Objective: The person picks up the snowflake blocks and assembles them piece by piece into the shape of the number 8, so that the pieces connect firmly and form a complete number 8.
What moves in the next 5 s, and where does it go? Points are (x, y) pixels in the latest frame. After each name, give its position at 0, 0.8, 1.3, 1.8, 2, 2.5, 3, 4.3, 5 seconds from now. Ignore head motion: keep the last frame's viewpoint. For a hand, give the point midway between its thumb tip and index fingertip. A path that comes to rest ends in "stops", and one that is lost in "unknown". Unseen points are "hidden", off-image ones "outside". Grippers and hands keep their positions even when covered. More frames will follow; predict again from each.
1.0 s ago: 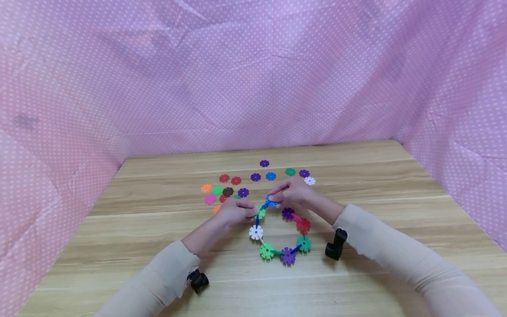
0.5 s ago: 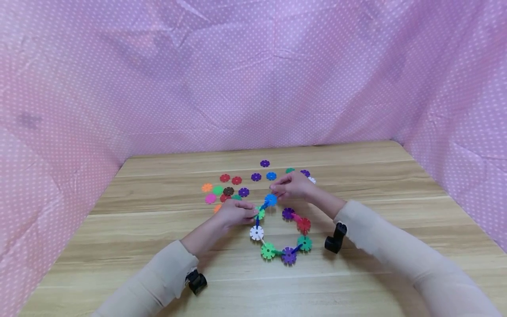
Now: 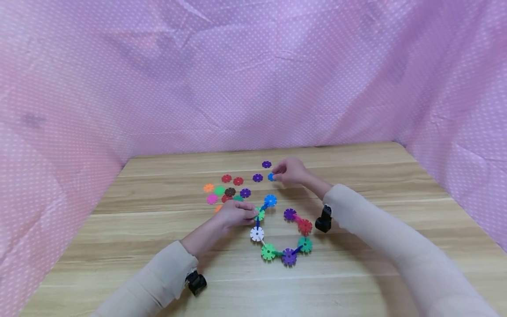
blue snowflake block: (272, 177) (274, 183) (278, 190) (278, 196) (278, 196) (279, 197) (276, 196) (269, 202) (271, 206)
left hand: (256, 213) (255, 214) (255, 213) (254, 213) (254, 213) (256, 212) (255, 212) (257, 203) (258, 206)
right hand: (272, 176) (273, 185) (279, 191) (279, 199) (277, 199) (277, 200) (275, 198) (281, 209) (280, 205)

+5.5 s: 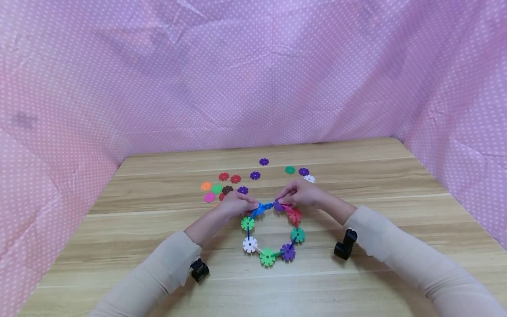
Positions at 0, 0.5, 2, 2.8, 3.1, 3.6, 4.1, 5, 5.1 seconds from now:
multicolored snowflake block ring: (273, 232) (271, 232) (291, 220) (302, 216) (305, 215) (304, 216) (300, 216) (291, 215) (291, 214)
orange snowflake block: (216, 207) (216, 207) (216, 207) (216, 207) (217, 207) (219, 207) (218, 207) (259, 204) (260, 204)
left hand: (256, 207) (258, 206) (262, 212) (274, 211) (246, 206) (215, 207) (215, 210) (256, 204) (258, 204)
right hand: (277, 203) (275, 205) (286, 186) (280, 209) (284, 208) (285, 209) (282, 210) (271, 212) (270, 212)

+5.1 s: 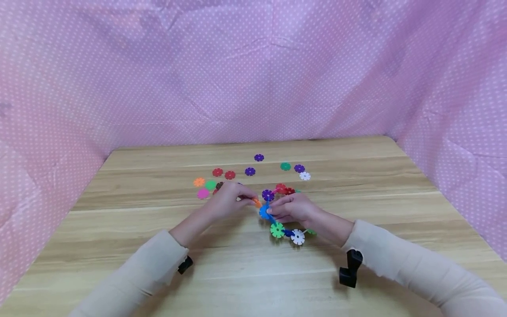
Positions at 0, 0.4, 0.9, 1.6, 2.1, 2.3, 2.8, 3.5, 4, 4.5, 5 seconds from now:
teal green snowflake block: hidden hidden hidden (230, 195) (229, 195) (232, 198) (249, 190) (254, 192) (255, 193) (255, 198) (259, 193)
left hand: (255, 203) (259, 204) (258, 207) (227, 194) (228, 198) (230, 199) (246, 190) (251, 191) (251, 193) (253, 197) (255, 192)

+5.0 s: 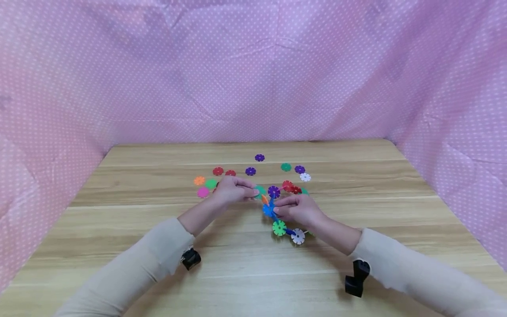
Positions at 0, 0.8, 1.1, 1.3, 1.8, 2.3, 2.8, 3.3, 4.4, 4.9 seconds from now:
multicolored snowflake block ring: (290, 213) (294, 221) (297, 230) (300, 233) (300, 229) (298, 228) (297, 228) (294, 229) stops
orange snowflake block: (265, 200) (267, 205) (271, 208) (275, 209) (280, 203) (279, 201) (277, 201) (275, 203) (271, 206) (271, 206)
teal green snowflake block: (260, 193) (261, 197) (267, 199) (273, 201) (279, 195) (280, 193) (278, 193) (275, 195) (271, 197) (271, 198)
pink snowflake block: (203, 192) (203, 192) (203, 192) (203, 192) (204, 193) (205, 195) (206, 194) (237, 200) hidden (261, 194)
left hand: (256, 192) (260, 197) (260, 196) (250, 192) (220, 188) (201, 197) (203, 197) (234, 200) unknown
right hand: (273, 210) (262, 195) (269, 199) (274, 200) (281, 196) (281, 193) (280, 195) (277, 195) (273, 197) (273, 198)

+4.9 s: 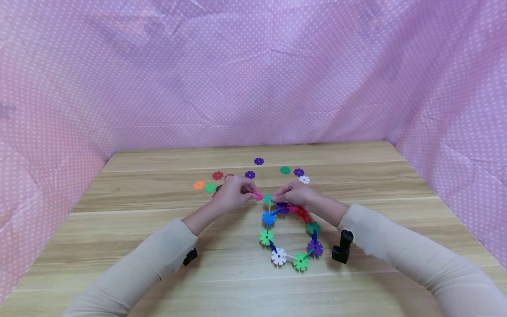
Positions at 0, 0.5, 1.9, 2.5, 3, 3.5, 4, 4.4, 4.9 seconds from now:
pink snowflake block: (258, 195) (260, 196) (266, 195) (268, 194) (269, 193) (268, 194) (268, 194) (266, 194) (264, 197)
red snowflake block: (217, 196) (217, 196) (217, 196) (217, 196) (219, 195) (219, 196) (222, 201) (227, 201) (255, 191)
left hand: (254, 197) (259, 197) (263, 195) (227, 186) (215, 198) (214, 198) (218, 206) (225, 204) (252, 189)

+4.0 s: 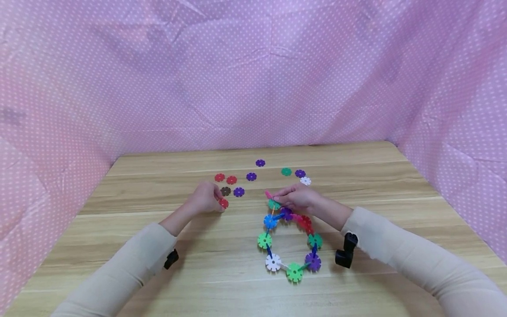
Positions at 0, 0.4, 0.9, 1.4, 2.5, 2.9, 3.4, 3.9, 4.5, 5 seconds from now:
teal green snowflake block: (274, 204) (273, 206) (271, 207) (271, 209) (272, 206) (275, 205) (282, 206) (285, 208) stops
pink snowflake block: (269, 195) (267, 196) (265, 198) (266, 201) (268, 197) (271, 196) (279, 198) (282, 200) stops
red snowflake block: (223, 203) (228, 203) (255, 192) (259, 194) (263, 191) (266, 191) (275, 192) (278, 193) stops
purple snowflake block: (239, 192) (239, 192) hidden hidden hidden hidden (240, 192) (241, 192) (265, 188) (270, 189)
left hand: (219, 208) (226, 206) (253, 191) (258, 192) (260, 189) (261, 188) (238, 190) (240, 194) (261, 188) (266, 190)
right hand: (272, 200) (271, 200) (269, 202) (268, 204) (272, 193) (267, 188) (275, 189) (279, 191) stops

